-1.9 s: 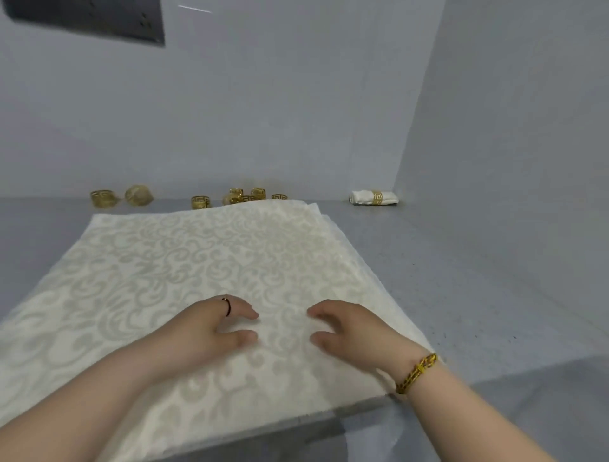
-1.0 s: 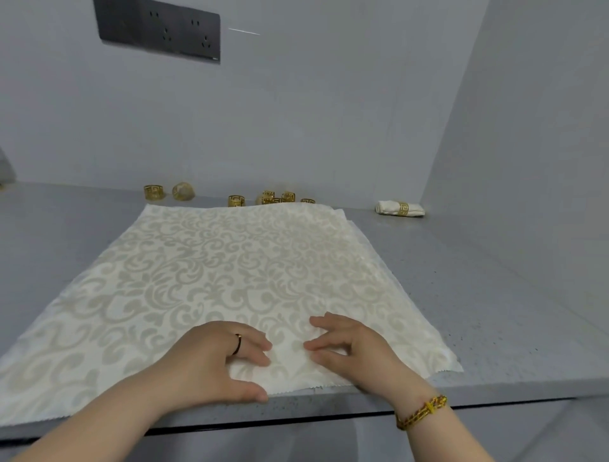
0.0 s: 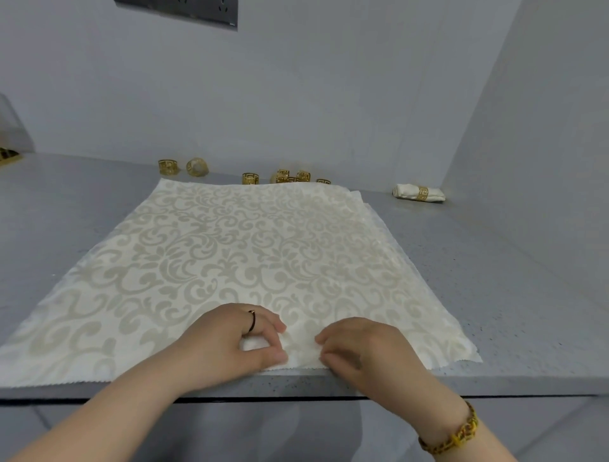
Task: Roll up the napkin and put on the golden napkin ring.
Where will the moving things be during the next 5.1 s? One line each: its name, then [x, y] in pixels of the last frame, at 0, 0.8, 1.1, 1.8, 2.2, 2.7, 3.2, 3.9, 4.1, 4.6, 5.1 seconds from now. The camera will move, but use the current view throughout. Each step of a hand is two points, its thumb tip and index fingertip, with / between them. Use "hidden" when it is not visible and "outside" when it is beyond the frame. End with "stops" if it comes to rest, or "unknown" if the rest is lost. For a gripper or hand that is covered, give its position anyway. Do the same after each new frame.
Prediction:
left hand: [292, 385]/[301, 350] [217, 307]/[205, 328] [220, 327]/[189, 318] [186, 351]/[182, 360] [176, 334]/[177, 349] [182, 347]/[169, 327] [155, 321]/[137, 313] [138, 315]/[150, 322] [147, 299]/[145, 295] [142, 306]/[142, 324] [150, 277]/[121, 303]
right hand: [319, 359]/[317, 366] [396, 322]/[400, 345] [396, 321]/[428, 338] [391, 341]/[383, 353] [371, 346]/[374, 354] [383, 326]/[387, 335] [383, 320]/[392, 326] [386, 310]/[373, 306] [378, 300]/[367, 301] [374, 322]/[366, 317] [371, 286]/[362, 291]

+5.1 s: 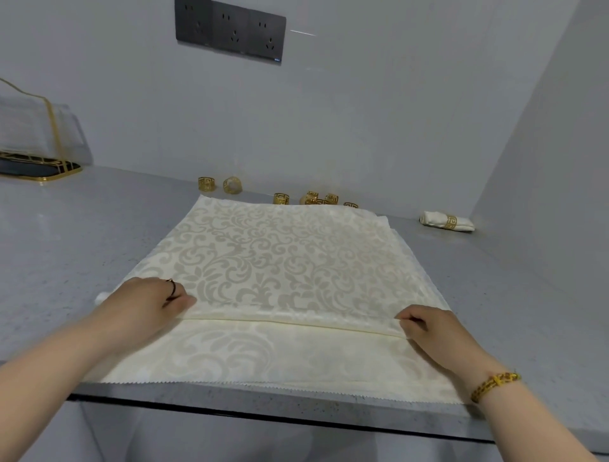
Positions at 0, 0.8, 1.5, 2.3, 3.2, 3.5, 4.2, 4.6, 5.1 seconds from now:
cream patterned cloth napkin: [287, 269] [288, 266] [291, 266] [293, 290] [292, 283] [293, 279] [294, 277] [294, 273] [295, 287]
left hand: [195, 288]/[169, 310] [194, 292]/[208, 286] [193, 314]/[199, 307] [200, 327]/[197, 345] [197, 316]/[217, 317] [204, 285]/[216, 277] [214, 285]/[204, 303] [211, 276]/[212, 288] [195, 303]/[195, 320]
right hand: [399, 314]/[390, 317] [400, 314]/[388, 309] [390, 312]/[378, 304] [410, 334]/[404, 341] [406, 346]/[397, 348] [402, 313]/[394, 315] [398, 307]/[388, 307] [397, 305]/[392, 309] [408, 332]/[404, 339]

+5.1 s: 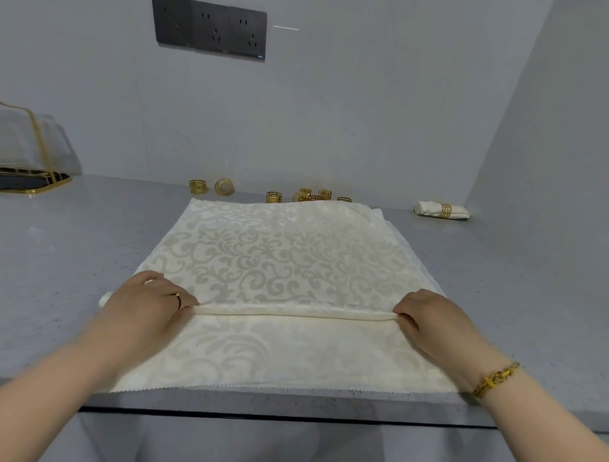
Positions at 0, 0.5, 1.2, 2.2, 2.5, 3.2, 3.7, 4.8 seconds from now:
cream patterned cloth napkin: [287, 286] [286, 297] [287, 288] [288, 283] [288, 283] [288, 290] [291, 301] [292, 296]
left hand: [186, 308]/[188, 325] [188, 317]/[193, 324] [194, 299]/[196, 301] [195, 306]/[196, 300] [191, 282]/[198, 285] [195, 296]/[200, 291] [196, 299]/[200, 294] [198, 287]/[204, 283]
right hand: [404, 323]/[400, 331] [402, 334]/[394, 334] [393, 302]/[388, 309] [396, 310]/[386, 307] [396, 296]/[385, 292] [394, 308]/[384, 298] [400, 304]/[386, 299] [400, 303]/[394, 306]

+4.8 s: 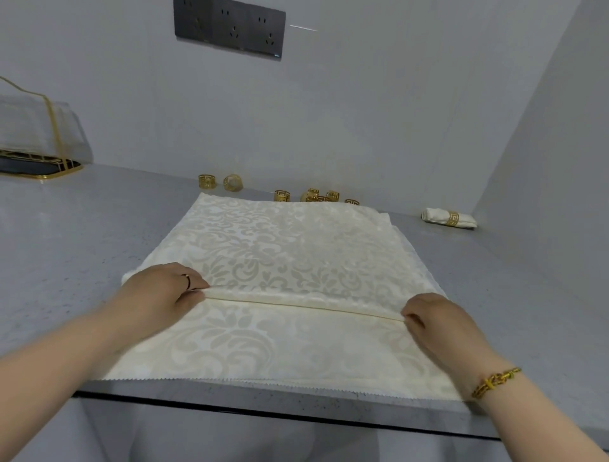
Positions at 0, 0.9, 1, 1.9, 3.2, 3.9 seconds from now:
left hand: [206, 281]/[212, 278] [202, 288]/[204, 282] [198, 301]/[199, 308] [213, 297]/[210, 298] [219, 294]/[231, 276] [181, 294]/[157, 286]
right hand: [406, 308]/[400, 311] [412, 314]/[402, 311] [417, 339]/[404, 332] [390, 308]/[387, 301] [365, 302]/[360, 304] [249, 303]/[226, 286]

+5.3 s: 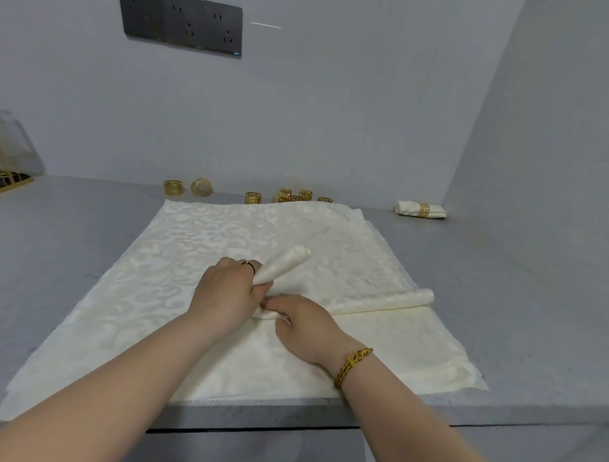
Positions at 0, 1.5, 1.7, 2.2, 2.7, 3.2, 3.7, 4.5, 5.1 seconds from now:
cream patterned cloth napkin: [319, 307] [325, 307] [329, 306] [324, 303] [281, 294] [298, 304] [291, 310] [289, 296] [284, 270]
left hand: [269, 269]/[259, 282] [324, 289]/[334, 276] [325, 289]/[335, 273] [316, 293]/[319, 298] [260, 311]/[245, 240] [295, 296]/[308, 255] [281, 340]/[288, 322] [306, 302]/[302, 295] [304, 258]/[297, 258]
right hand: [277, 313]/[256, 297] [425, 287]/[440, 276] [418, 274]/[426, 273] [328, 278]/[332, 261] [324, 297]/[293, 264] [318, 299]/[291, 271] [312, 342]/[297, 315] [311, 294]/[307, 291] [310, 250]/[307, 249]

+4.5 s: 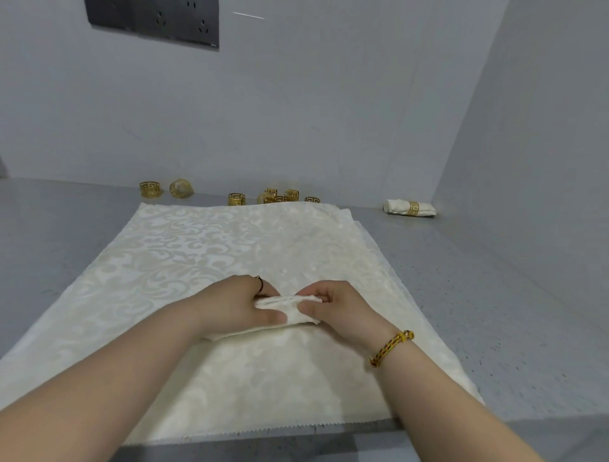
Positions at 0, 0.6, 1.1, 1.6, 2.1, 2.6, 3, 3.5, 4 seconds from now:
cream patterned cloth napkin: [271, 310] [266, 280] [230, 251] [231, 252] [231, 253] [241, 276] [254, 276] [257, 291] [261, 277]
golden napkin ring: [312, 200] [312, 200] [312, 200] [307, 200] [323, 190] [293, 252] [281, 247] [282, 269] [289, 270]
left hand: [289, 316]/[286, 306] [288, 266]/[280, 266] [251, 233]/[244, 236] [251, 236]/[244, 239] [249, 234]/[246, 233] [264, 244]/[264, 241] [278, 258]/[278, 254] [282, 267]/[266, 244] [271, 291]/[267, 244]
right hand: [296, 305]/[291, 303] [294, 257]/[292, 256] [316, 197]/[314, 199] [306, 201]/[309, 210] [316, 190]/[329, 182] [282, 249]/[282, 241] [272, 262]/[284, 234] [286, 250]/[279, 256] [296, 256]/[289, 264]

